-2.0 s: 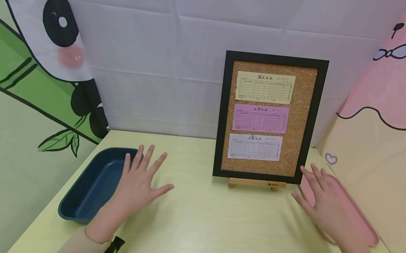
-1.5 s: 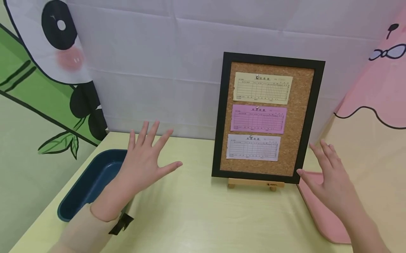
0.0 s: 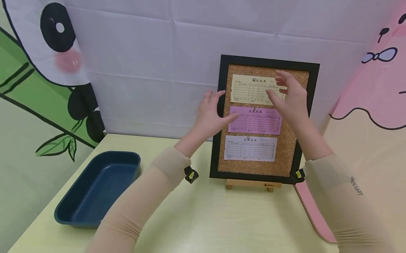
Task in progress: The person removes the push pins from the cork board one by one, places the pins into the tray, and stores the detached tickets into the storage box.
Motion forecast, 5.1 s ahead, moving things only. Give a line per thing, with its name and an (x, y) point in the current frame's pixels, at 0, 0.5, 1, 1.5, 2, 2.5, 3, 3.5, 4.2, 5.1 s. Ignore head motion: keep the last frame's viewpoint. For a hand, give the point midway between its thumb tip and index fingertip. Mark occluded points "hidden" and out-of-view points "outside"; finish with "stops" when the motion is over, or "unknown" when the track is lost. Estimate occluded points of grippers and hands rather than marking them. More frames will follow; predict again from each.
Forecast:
right hand: (265, 81) (255, 76) (251, 78) (249, 79) (249, 79) (248, 79) (249, 79) stops

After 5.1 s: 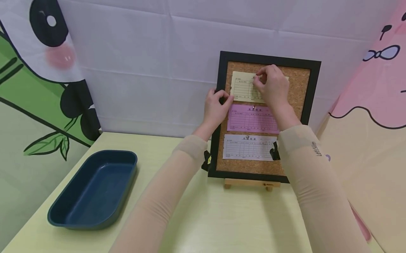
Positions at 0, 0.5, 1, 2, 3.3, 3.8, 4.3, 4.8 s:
yellow paper ticket: (257, 89) (256, 89) (248, 87) (227, 77) (187, 108) (159, 119) (133, 124) (117, 134)
small metal push pin: (256, 75) (259, 76) (269, 80) (300, 93) (341, 134) (342, 146) (338, 160) (329, 171)
left hand: (226, 99) (224, 97) (217, 91) (189, 82) (143, 103) (117, 114) (93, 121) (80, 127)
right hand: (252, 76) (255, 77) (265, 80) (297, 93) (336, 136) (338, 149) (334, 162) (324, 172)

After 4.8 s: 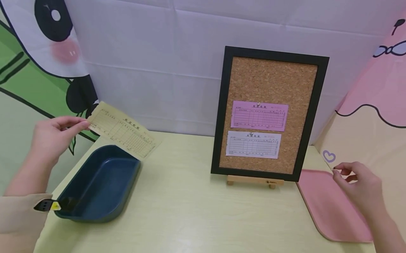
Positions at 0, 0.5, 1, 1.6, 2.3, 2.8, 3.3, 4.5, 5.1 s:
yellow paper ticket: (122, 131) (117, 141) (114, 154) (109, 169) (107, 179) (110, 182) (111, 183) stops
small metal push pin: (334, 169) (330, 174) (322, 180) (317, 184) (313, 190) (311, 193) stops
left hand: (85, 123) (84, 130) (83, 138) (87, 147) (92, 157) (101, 160) (107, 160) (112, 149) (114, 139)
right hand: (329, 171) (325, 177) (317, 182) (311, 185) (307, 191) (305, 195) (306, 193) (316, 187) (320, 177)

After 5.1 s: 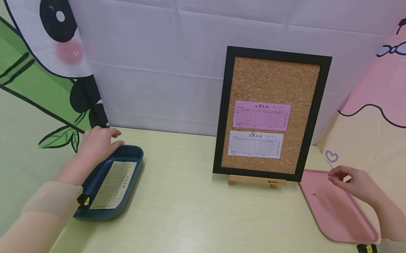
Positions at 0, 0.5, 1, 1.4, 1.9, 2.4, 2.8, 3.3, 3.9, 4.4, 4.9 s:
left hand: (117, 139) (124, 132) (136, 131) (147, 131) (165, 129) (185, 132) (198, 134) (213, 134) (225, 132) (228, 131) (230, 129)
right hand: (322, 177) (323, 168) (319, 157) (311, 149) (294, 139) (277, 132) (267, 126) (261, 117) (259, 112) (259, 112) (256, 108)

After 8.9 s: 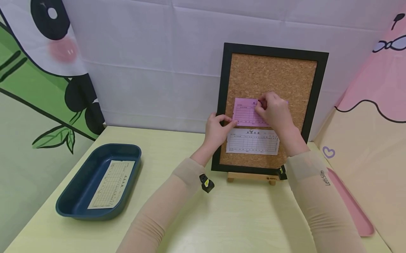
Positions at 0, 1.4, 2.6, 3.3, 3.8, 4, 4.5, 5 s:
pink paper ticket: (258, 114) (258, 114) (258, 113) (254, 114) (247, 113) (244, 112) (237, 115) (225, 121)
small metal push pin: (258, 100) (259, 100) (261, 101) (265, 103) (275, 107) (279, 109) (297, 117) (314, 126)
left hand: (229, 123) (229, 122) (229, 122) (224, 123) (217, 122) (214, 122) (209, 123) (198, 120)
right hand: (253, 102) (253, 102) (256, 102) (260, 104) (271, 108) (275, 110) (291, 117) (311, 127)

